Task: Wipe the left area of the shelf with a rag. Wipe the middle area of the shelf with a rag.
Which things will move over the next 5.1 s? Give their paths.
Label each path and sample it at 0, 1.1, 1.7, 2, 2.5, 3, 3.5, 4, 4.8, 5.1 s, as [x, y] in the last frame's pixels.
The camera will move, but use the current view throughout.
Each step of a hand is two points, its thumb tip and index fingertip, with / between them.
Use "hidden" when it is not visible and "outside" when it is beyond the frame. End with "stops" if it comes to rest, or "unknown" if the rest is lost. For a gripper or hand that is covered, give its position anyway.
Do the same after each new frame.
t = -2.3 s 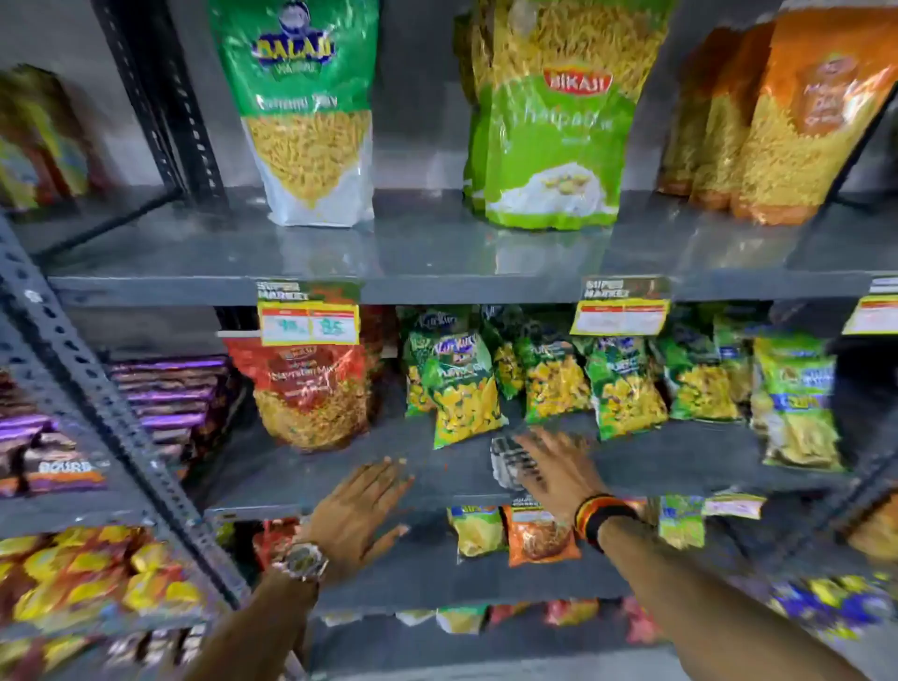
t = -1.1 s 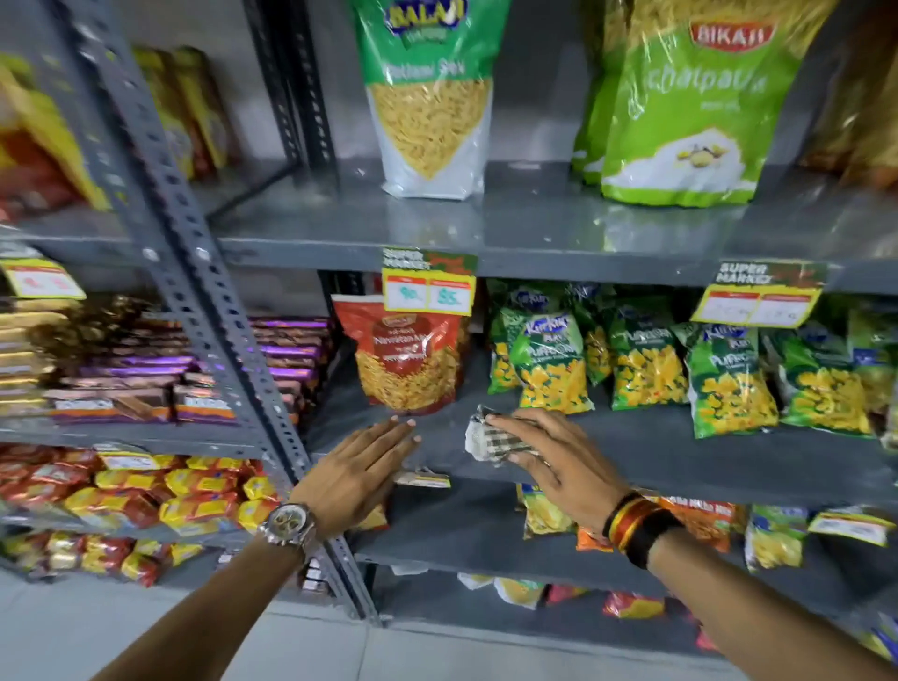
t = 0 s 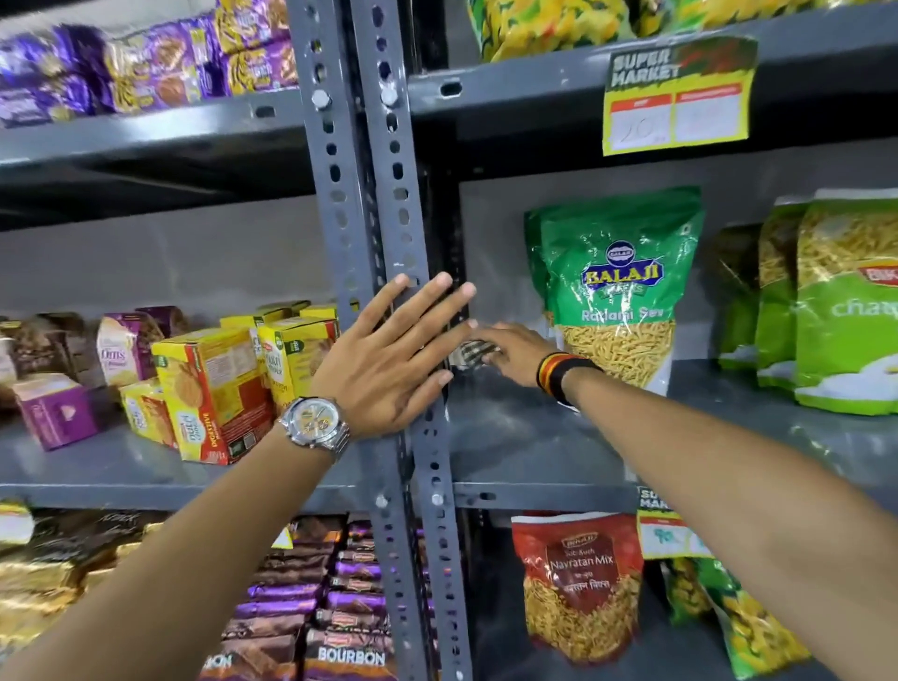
checkered grey and white rag: [473, 354] [464, 418] [477, 450] [469, 454] [492, 447] [552, 471] [598, 480] [609, 474] [730, 489] [717, 450]
left hand: [447, 363]/[469, 303] [445, 361]/[462, 307] [447, 362]/[464, 308] [446, 362]/[466, 307] [455, 370]/[456, 316] [455, 369]/[454, 316] [454, 369]/[453, 315] [463, 381]/[460, 324] [600, 493]/[574, 447] [602, 493]/[578, 444]
right hand: [494, 355]/[467, 336] [480, 420]/[455, 410] [490, 446]/[465, 436] [481, 455]/[454, 446] [512, 450]/[482, 436] [574, 467]/[541, 453] [619, 474]/[582, 461] [631, 470]/[594, 458] [751, 481]/[709, 470] [738, 452]/[708, 444]

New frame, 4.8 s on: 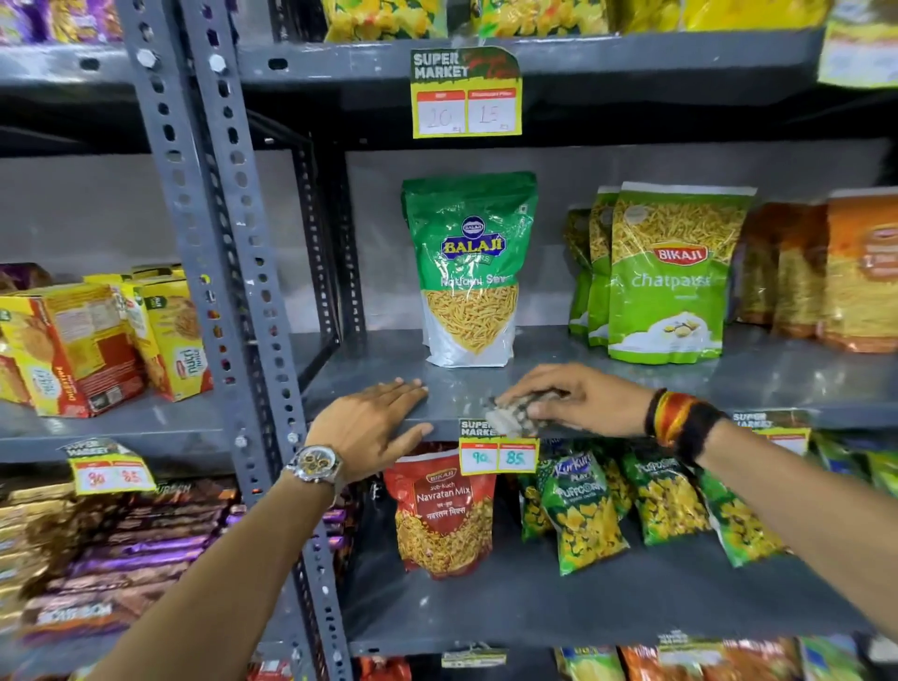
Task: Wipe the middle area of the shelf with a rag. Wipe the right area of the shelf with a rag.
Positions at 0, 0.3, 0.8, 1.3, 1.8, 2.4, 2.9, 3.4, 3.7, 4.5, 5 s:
checkered grey and white rag: [515, 414] [524, 389] [560, 403] [547, 324] [518, 329] [530, 351] [546, 371] [552, 410] [638, 335] [695, 355] [716, 374]
left hand: [427, 424]/[421, 392] [429, 425]/[424, 389] [505, 428]/[497, 384] [504, 431]/[510, 386] [500, 432]/[507, 384] [503, 429]/[513, 382] [504, 430]/[497, 382] [504, 431]/[494, 381] [537, 428]/[519, 378] [608, 424]/[583, 376] [684, 418]/[650, 371]
right hand: [529, 407]/[503, 401] [540, 390]/[516, 384] [579, 399]/[553, 392] [560, 324]/[545, 314] [526, 332]/[509, 325] [550, 349]/[526, 342] [564, 370]/[542, 361] [568, 409]/[547, 395] [657, 342]/[640, 328] [710, 360]/[686, 350] [729, 371]/[706, 360]

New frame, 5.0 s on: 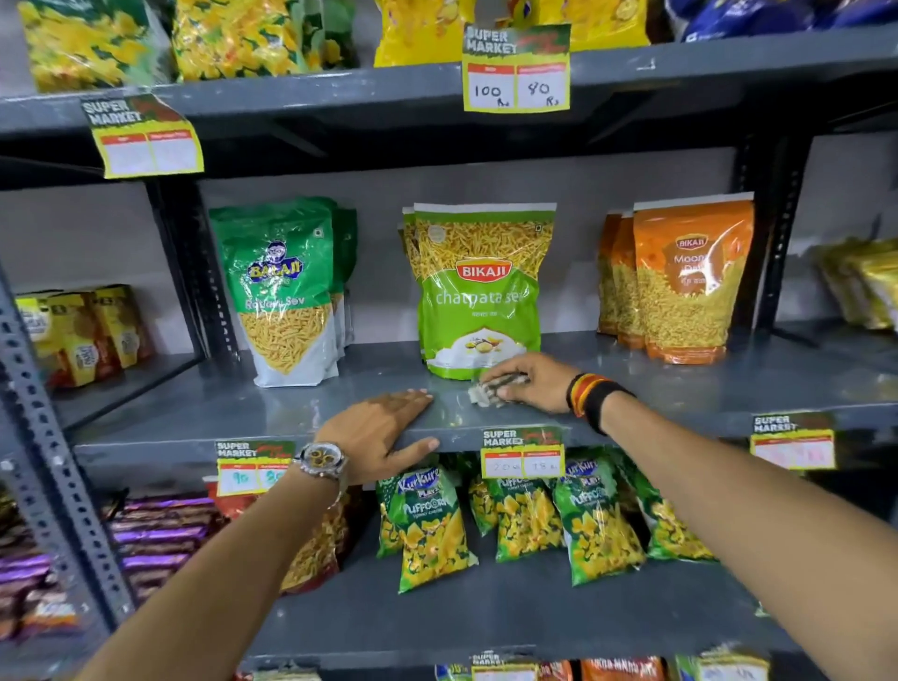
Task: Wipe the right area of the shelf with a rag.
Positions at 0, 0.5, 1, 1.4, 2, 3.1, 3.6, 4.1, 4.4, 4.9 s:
checkered grey and white rag: [491, 392] [525, 380] [576, 382] [606, 362] [548, 324] [591, 363] [620, 393] [670, 398] [699, 355] [738, 398]
left hand: [434, 438]/[429, 390] [481, 443]/[467, 390] [493, 438]/[476, 392] [509, 438]/[495, 390] [527, 433]/[524, 380] [539, 435]/[519, 385] [544, 436]/[519, 389] [541, 436]/[517, 386] [610, 432]/[580, 379] [657, 428]/[627, 380]
right hand: [502, 389]/[484, 378] [541, 381]/[523, 373] [586, 381]/[564, 371] [623, 366]/[600, 350] [561, 325]/[548, 319] [604, 370]/[587, 358] [636, 397]/[613, 384] [693, 401]/[665, 387] [714, 355]/[690, 342] [756, 395]/[724, 382]

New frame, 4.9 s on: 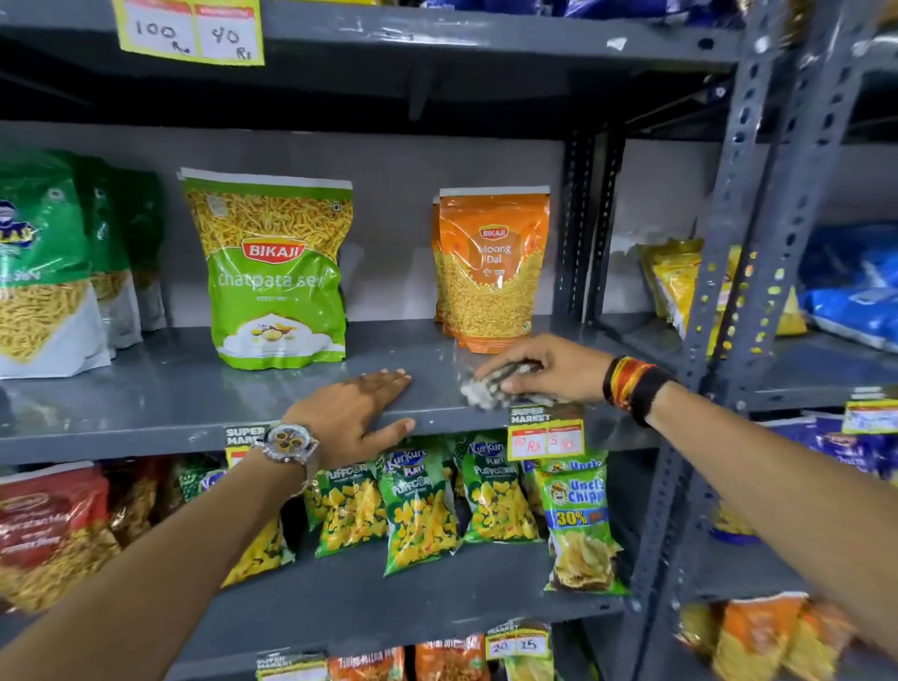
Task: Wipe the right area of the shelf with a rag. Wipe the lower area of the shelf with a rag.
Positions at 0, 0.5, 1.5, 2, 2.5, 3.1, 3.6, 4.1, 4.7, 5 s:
checkered grey and white rag: [491, 389] [541, 358] [554, 314] [542, 327] [581, 341] [563, 356] [530, 375] [524, 355] [531, 385] [579, 362]
left hand: [411, 420]/[407, 371] [454, 413]/[439, 363] [523, 408]/[512, 356] [523, 413]/[515, 359] [490, 417]/[475, 362] [460, 415]/[440, 365] stops
right hand: [506, 386]/[481, 374] [560, 362]/[538, 350] [559, 318]/[552, 313] [550, 339]/[536, 328] [598, 344]/[583, 336] [569, 360]/[560, 352] [543, 379]/[527, 367] [533, 359]/[516, 350] [549, 381]/[530, 368] [594, 363]/[575, 351]

